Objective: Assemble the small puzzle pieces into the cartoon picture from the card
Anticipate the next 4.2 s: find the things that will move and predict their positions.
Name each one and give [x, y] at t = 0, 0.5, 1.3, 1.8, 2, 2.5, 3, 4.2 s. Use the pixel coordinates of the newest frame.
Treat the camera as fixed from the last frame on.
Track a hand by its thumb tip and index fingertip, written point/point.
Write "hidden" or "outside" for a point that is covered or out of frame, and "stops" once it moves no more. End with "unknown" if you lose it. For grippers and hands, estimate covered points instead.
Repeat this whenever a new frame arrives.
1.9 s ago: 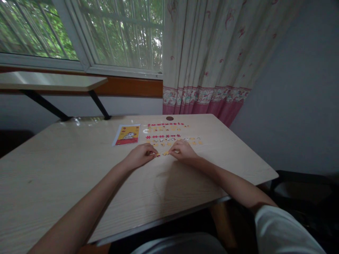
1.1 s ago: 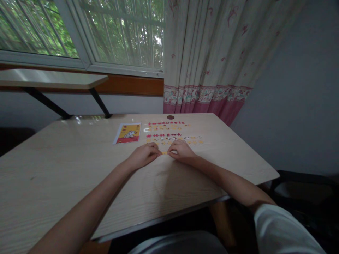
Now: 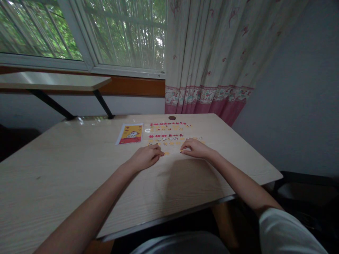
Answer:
yellow puzzle piece: [154, 130] [154, 130] [154, 130] [154, 130] [154, 130] [152, 130] [157, 136] [173, 144]
left hand: [158, 156]/[163, 155] [158, 156]/[163, 156] [158, 156]/[163, 156] [144, 135]/[145, 134] [148, 130]/[146, 131] [150, 132]/[150, 131] [157, 135]/[159, 130] [156, 154]/[163, 153]
right hand: [182, 153]/[181, 151] [182, 152]/[181, 151] [181, 153]/[180, 152] [183, 149]/[182, 149] [184, 149]/[182, 149] [184, 148]/[183, 148] [178, 149]/[176, 149] [175, 147]/[174, 143]

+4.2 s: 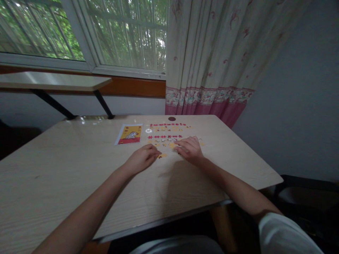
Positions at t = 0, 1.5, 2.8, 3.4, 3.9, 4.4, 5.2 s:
yellow puzzle piece: [172, 145] [169, 155] stops
yellow puzzle piece: [175, 130] [175, 130] [175, 130] [175, 130] [175, 130] [174, 129] [171, 151]
left hand: [155, 155]/[162, 154] [161, 158]/[169, 157] [155, 155]/[161, 154] [154, 154]/[159, 155] [154, 155]/[159, 155] [154, 155]/[159, 156] [167, 153]/[168, 154]
right hand: [175, 148]/[173, 144] [181, 154]/[180, 152] [181, 153]/[180, 151] [177, 131]/[176, 131] [177, 131]/[175, 131] [176, 131]/[174, 130] [169, 152]/[172, 148]

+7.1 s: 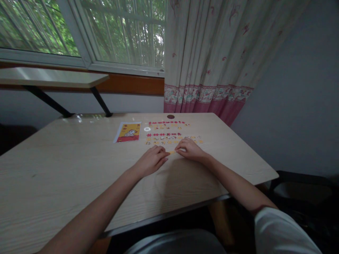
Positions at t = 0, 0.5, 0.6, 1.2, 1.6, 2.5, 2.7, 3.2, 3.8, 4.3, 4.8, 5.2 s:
left hand: [167, 159]/[171, 155] [167, 159]/[171, 154] [167, 159]/[171, 154] [167, 159]/[171, 155] [167, 159]/[171, 155] [153, 153]/[157, 152] [155, 153]/[157, 154] [156, 153]/[159, 154] [153, 152]/[160, 154] [152, 151]/[160, 149] [150, 153]/[157, 152] [151, 152]/[157, 153]

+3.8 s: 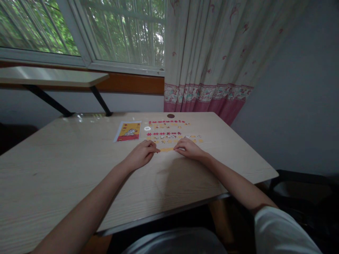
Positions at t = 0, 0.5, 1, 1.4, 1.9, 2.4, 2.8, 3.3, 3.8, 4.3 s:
yellow puzzle piece with dark red spot: [165, 124] [165, 124] [165, 124] [165, 124] [165, 124] [165, 124] [165, 124] [164, 123] [162, 136] [161, 144]
left hand: [153, 151]/[160, 153] [152, 150]/[160, 148] [150, 152]/[157, 151] [151, 151]/[157, 151] [152, 151]/[157, 151] [152, 151]/[157, 151] [152, 151]/[157, 151] [152, 151]/[156, 151] [154, 146]/[157, 146] [159, 147]/[159, 148]
right hand: [176, 150]/[174, 151] [177, 148]/[176, 149] [178, 149]/[177, 149] [178, 149]/[177, 149] [179, 146]/[178, 146] [175, 132]/[174, 132] [170, 124]/[167, 123] [166, 126]/[165, 124] [164, 133]/[165, 132] [167, 143]/[166, 142]

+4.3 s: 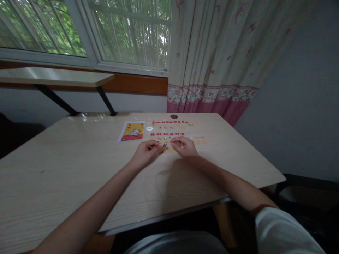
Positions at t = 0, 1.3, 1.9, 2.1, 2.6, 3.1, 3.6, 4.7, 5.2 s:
yellow puzzle piece with dark red spot: [165, 145] [170, 140] [190, 126] stops
yellow and red puzzle piece: [160, 128] [160, 128] [160, 128] [160, 128] [160, 128] [161, 128] [165, 143] [164, 146] [163, 152]
left hand: [162, 147]/[162, 148] [162, 146]/[162, 147] [155, 144]/[156, 146] [155, 144]/[156, 146] [153, 144]/[154, 145] [154, 144]/[155, 146] [160, 146]/[160, 146] [159, 144]/[161, 146] [160, 152]/[161, 152]
right hand: [171, 144]/[170, 143] [173, 140]/[173, 141] [191, 128]/[191, 128] [190, 127]/[191, 128] [165, 127]/[164, 127] [163, 131]/[162, 131] [167, 146]/[167, 144] [168, 148]/[168, 147] [165, 155]/[166, 155]

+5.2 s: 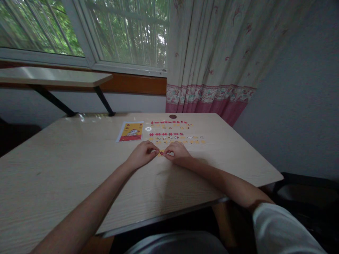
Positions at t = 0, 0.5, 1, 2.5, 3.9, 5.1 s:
right hand: [164, 155]/[164, 155] [164, 156]/[163, 155] [176, 148]/[174, 148] [181, 150]/[179, 149] [181, 149]/[180, 150] [196, 128]/[193, 127]

